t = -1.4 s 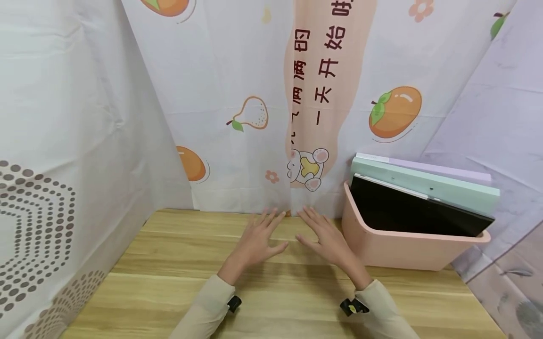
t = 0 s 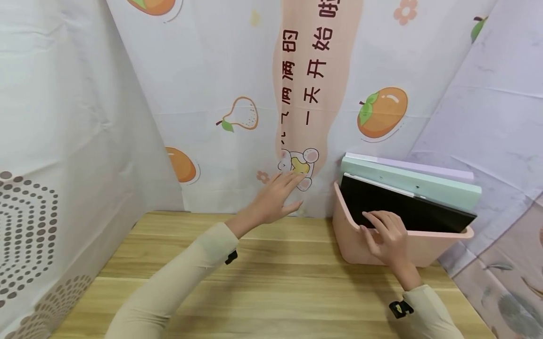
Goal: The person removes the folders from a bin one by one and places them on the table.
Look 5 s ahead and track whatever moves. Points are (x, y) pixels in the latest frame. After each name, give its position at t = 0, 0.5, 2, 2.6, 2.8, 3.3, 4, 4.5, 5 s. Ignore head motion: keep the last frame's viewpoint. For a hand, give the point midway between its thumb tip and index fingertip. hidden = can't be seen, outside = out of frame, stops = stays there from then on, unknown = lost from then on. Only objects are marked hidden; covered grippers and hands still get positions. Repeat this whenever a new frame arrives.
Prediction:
left hand: (303, 189) (319, 184) (340, 175) (340, 174) (341, 174) (345, 179) (352, 180) stops
right hand: (364, 220) (374, 232) stops

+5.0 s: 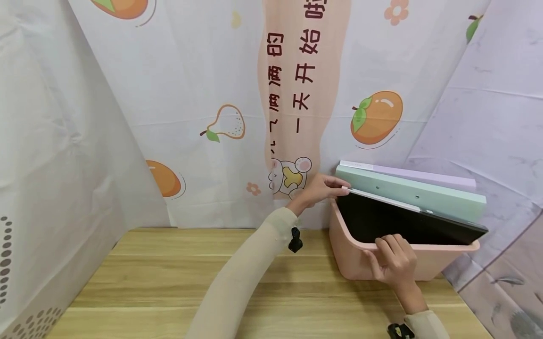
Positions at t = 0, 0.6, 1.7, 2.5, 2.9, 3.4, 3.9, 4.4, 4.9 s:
black folder: (402, 232) (403, 232) (404, 232) (408, 229) (413, 223) (422, 217) stops
left hand: (350, 191) (351, 196) (357, 195) (362, 193) (362, 185) (364, 178) stops

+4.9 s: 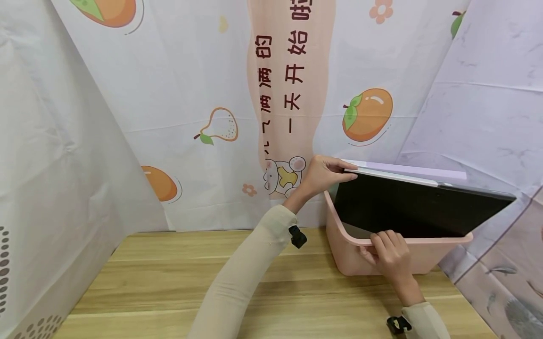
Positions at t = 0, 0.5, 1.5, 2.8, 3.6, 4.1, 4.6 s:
black folder: (414, 209) (414, 209) (417, 182) (370, 181) (349, 179) (320, 174) (300, 168)
left hand: (356, 173) (356, 173) (347, 144) (313, 136) (292, 136) (261, 135) (231, 136)

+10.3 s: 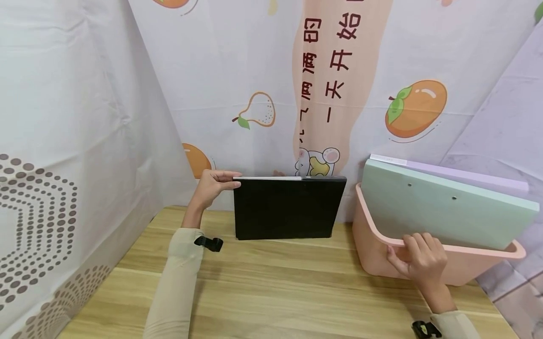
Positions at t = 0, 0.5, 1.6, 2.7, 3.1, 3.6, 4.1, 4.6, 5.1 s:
black folder: (287, 209) (289, 217) (293, 225) (293, 224) (292, 223) (292, 223) (293, 223) (292, 225) (294, 228)
left hand: (237, 180) (239, 181) (245, 182) (245, 181) (244, 181) (245, 182) (246, 184) (246, 185) (246, 188)

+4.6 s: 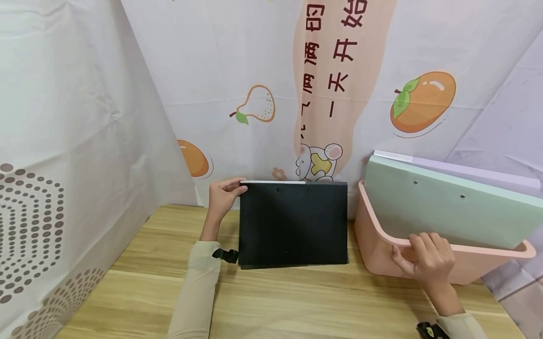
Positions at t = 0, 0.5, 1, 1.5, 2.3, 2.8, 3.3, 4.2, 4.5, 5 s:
black folder: (294, 225) (295, 228) (295, 228) (295, 229) (298, 234) (297, 233) (292, 234) (284, 234) stops
left hand: (244, 184) (245, 187) (245, 188) (244, 188) (247, 190) (246, 191) (241, 192) (235, 192) stops

